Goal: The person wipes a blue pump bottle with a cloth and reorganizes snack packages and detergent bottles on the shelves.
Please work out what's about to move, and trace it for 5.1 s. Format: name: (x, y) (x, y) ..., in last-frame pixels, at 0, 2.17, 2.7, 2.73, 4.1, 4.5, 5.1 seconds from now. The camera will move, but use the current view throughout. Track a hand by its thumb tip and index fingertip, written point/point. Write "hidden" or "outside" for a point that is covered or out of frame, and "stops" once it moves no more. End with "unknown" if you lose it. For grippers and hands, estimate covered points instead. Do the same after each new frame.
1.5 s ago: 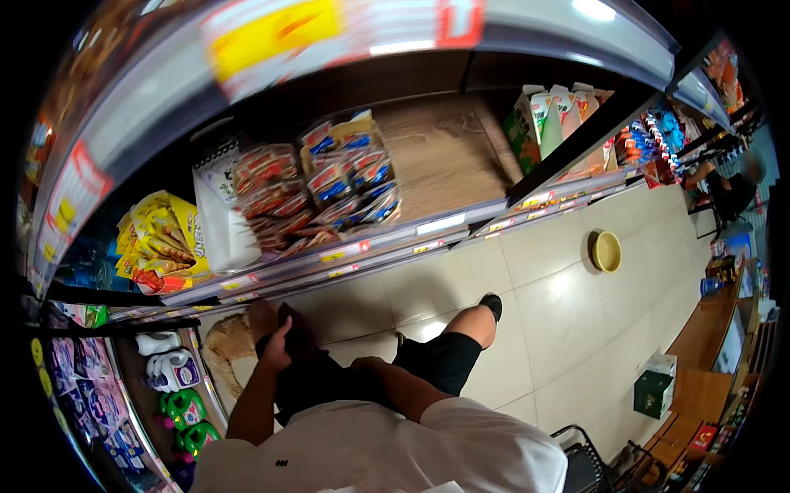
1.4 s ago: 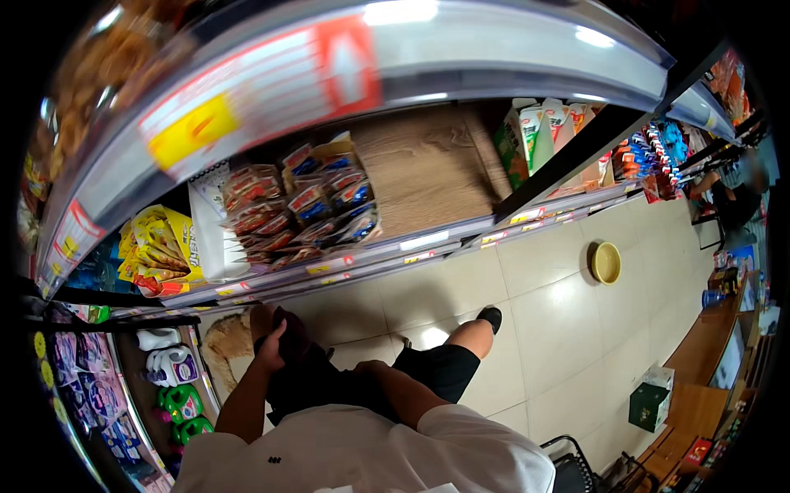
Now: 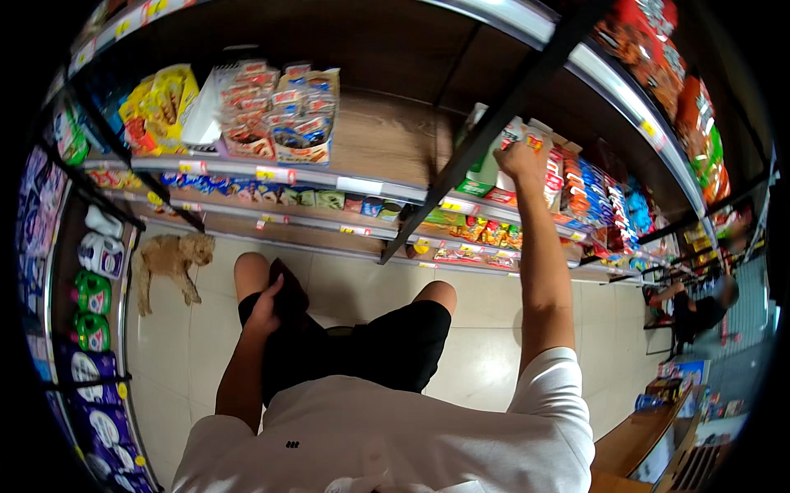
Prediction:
purple cloth: (289, 293) (289, 299) (292, 295) (294, 294) (309, 295) stops
green and white snack box: (476, 158) (349, 122) stops
red and white snack box: (509, 145) (385, 125) stops
tall orange snack box: (539, 142) (539, 142) (521, 161) (523, 161) (426, 125) stops
box of red and white packets: (555, 176) (555, 176) (551, 159) (552, 158) (460, 123) (458, 126) (452, 127)
left hand: (280, 277)/(291, 278) (282, 281)/(292, 283) (286, 275)/(297, 279) (287, 275)/(297, 279) (305, 274)/(312, 279) stops
right hand: (497, 150)/(511, 155) (415, 129)/(417, 116) (538, 179)/(544, 185) (540, 180)/(544, 184) (446, 159)/(448, 154) (471, 161)/(469, 159) (423, 161)/(424, 137)

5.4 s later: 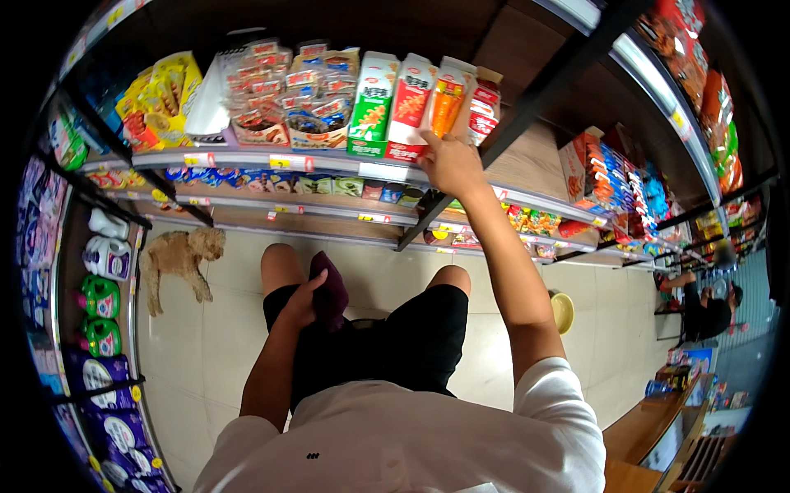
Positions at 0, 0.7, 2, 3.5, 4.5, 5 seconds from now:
tall orange snack box: (449, 104) (459, 122) stops
box of orange packets: (586, 170) (586, 170) (535, 150) (520, 144) stops
box of blue packets: (611, 177) (611, 177) (611, 177) (562, 163) (543, 157) (543, 157)
box of purple packets: (625, 184) (625, 184) (625, 184) (625, 184) (619, 190) (589, 173)
right hand: (429, 160)/(429, 132) (569, 196)/(569, 184) (513, 180)/(544, 173) (541, 190)/(563, 197) (603, 208)/(616, 214) (569, 194)/(587, 202)

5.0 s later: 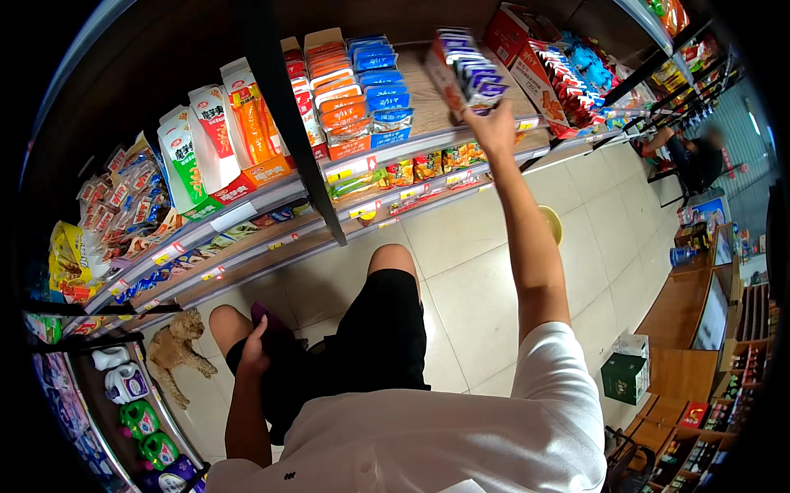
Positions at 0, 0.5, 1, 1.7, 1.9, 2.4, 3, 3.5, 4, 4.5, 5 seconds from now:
purple cloth: (272, 328) (272, 328) (279, 327) (279, 327) (277, 326) (275, 329) (276, 328) (278, 323) (285, 326) (288, 321) (290, 317)
box of purple packets: (469, 74) (423, 80) stops
box of red packets: (552, 89) (552, 89) (557, 88) (537, 87) (500, 79) (465, 69) (458, 69) stops
box of blue and white packets: (580, 84) (580, 84) (580, 84) (580, 84) (580, 84) (580, 84) (580, 84) (571, 82) (556, 89) (502, 64) (492, 65)
left hand: (264, 316)/(278, 316) (265, 319)/(276, 320) (271, 316)/(283, 317) (272, 317)/(283, 317) (271, 316)/(282, 315) (268, 320)/(278, 317) (268, 320)/(279, 318) (276, 321)/(289, 323) (285, 322)/(295, 324) (287, 316)/(294, 317) (290, 310)/(300, 312)
right hand: (464, 109)/(496, 106) (489, 123)/(506, 109) (560, 123)/(582, 125) (536, 128)/(550, 123) (503, 121)/(528, 115) (454, 119)/(483, 109) (502, 123)/(527, 105) (577, 119)/(597, 115) (561, 131)/(574, 129) (489, 113)/(511, 104) (481, 117)/(502, 105)

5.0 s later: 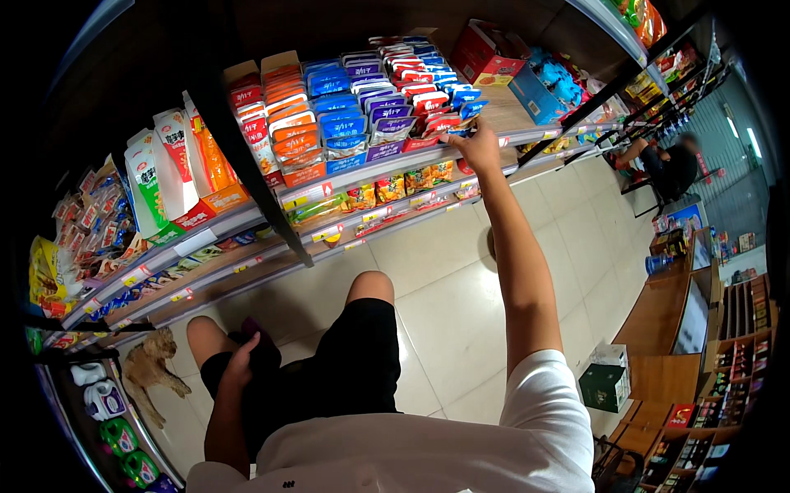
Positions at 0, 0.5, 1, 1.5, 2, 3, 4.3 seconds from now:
purple cloth: (257, 340) (259, 350) (259, 350) (259, 350) (259, 350) (335, 323) (337, 328)
red cardboard snack box: (488, 53) (487, 53) (480, 54) (495, 76) (511, 87) (516, 94) (516, 94)
left hand: (256, 334)/(266, 335) (254, 338)/(262, 339) (251, 348)/(260, 349) (254, 347)/(264, 349) (258, 343)/(266, 342) (73, 286)/(75, 294) (87, 287)/(81, 255)
right hand: (442, 138)/(465, 125) (505, 87)/(516, 69) (498, 76)/(506, 59) (525, 90)/(526, 92) (536, 105)/(538, 99) (325, 329)/(326, 310) (327, 329)/(330, 311)

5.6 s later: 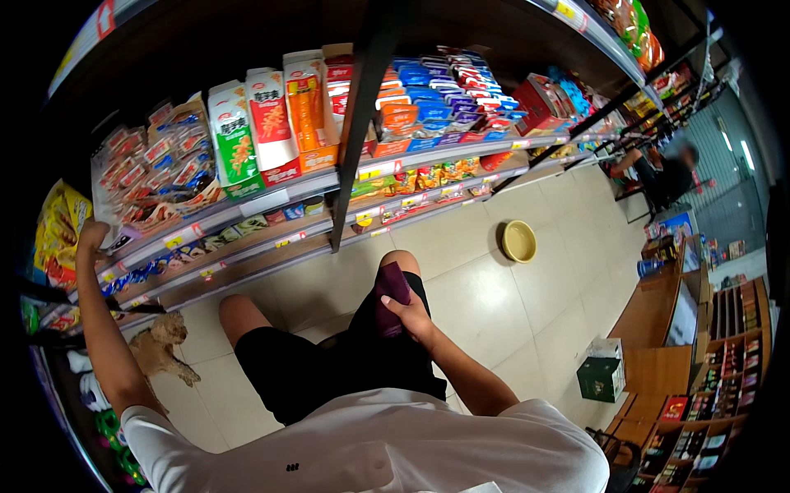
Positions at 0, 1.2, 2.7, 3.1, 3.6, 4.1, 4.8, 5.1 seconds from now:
red and white snack box: (272, 124) (272, 124) (272, 124) (272, 124) (272, 124) (272, 124) (272, 124) (285, 106)
box of red and white packets: (339, 94) (339, 94) (339, 94) (339, 94) (339, 94) (339, 94) (348, 105) (362, 102)
box of orange packets: (393, 111) (393, 111) (379, 103) (386, 103) (374, 99) (408, 97) (425, 100) (425, 100)
box of blue packets: (425, 101) (425, 101) (425, 101) (432, 107) (415, 101) (442, 103) (453, 98) (453, 98)
box of purple packets: (454, 96) (454, 96) (454, 96) (460, 107) (446, 101) (469, 102) (476, 95) (476, 95)
box of red packets: (479, 92) (479, 92) (479, 92) (481, 103) (472, 98) (491, 99) (496, 92) (496, 92)
white and black display box: (104, 203) (102, 227) (100, 218) stops
left hand: (105, 228)/(105, 219) (98, 239)/(97, 213) (391, 168)/(357, 134) (376, 132)/(358, 123) (352, 87)/(358, 84) (387, 83)/(391, 88) (309, 156)/(307, 149) (317, 148)/(312, 145)

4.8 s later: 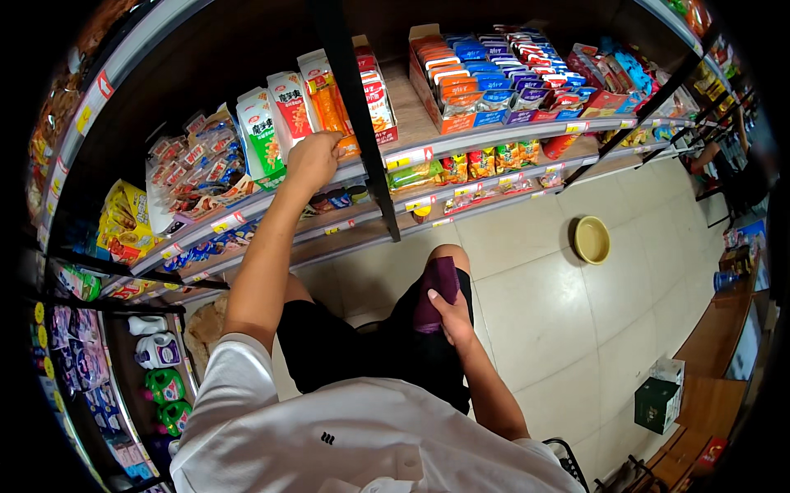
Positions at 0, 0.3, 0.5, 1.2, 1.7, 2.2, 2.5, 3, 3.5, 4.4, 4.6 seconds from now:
purple cloth: (437, 292) (437, 293) (435, 293) (436, 291) (428, 287) (432, 289) (429, 288) (430, 286) (427, 287) (430, 283) (425, 276)
green and white snack box: (262, 138) (262, 138) (262, 138) (260, 122) (285, 122) (294, 128) stops
red and white snack box: (294, 115) (311, 105) (323, 99) (330, 105) stops
tall orange snack box: (327, 105) (338, 94) (373, 91) (355, 77) stops
box of red and white packets: (374, 96) (390, 92) (403, 90) (410, 100) stops
white and black display box: (159, 207) (159, 207) (159, 207) (159, 207) (159, 207) (159, 207) (151, 202) (159, 179) (174, 167) (180, 180) (180, 180)
tray of clear red snack packets: (178, 180) (178, 180) (178, 180) (178, 180) (178, 180) (178, 180) (178, 180) (188, 179) (213, 164) stops
tray of clear blue snack packets: (219, 160) (219, 160) (219, 160) (219, 160) (219, 160) (219, 160) (219, 160) (232, 153) (263, 140) stops
left hand: (340, 149)/(339, 142) (350, 140)/(346, 137) (352, 142)/(360, 124) (285, 142)/(271, 115) (309, 163)/(322, 143) (245, 203)/(227, 194) (166, 216)/(164, 212) (152, 171)/(174, 169) (180, 161)/(198, 160) (314, 317)/(318, 312) (355, 333)/(358, 326)
right hand: (431, 293)/(434, 276) (429, 295)/(433, 276) (430, 293)/(434, 275) (431, 289)/(434, 273) (424, 286)/(427, 270) (429, 287)/(432, 272) (426, 285)/(429, 270) (427, 284)/(429, 270) (425, 286)/(428, 271) (430, 279)/(432, 268) (429, 271)/(423, 265)

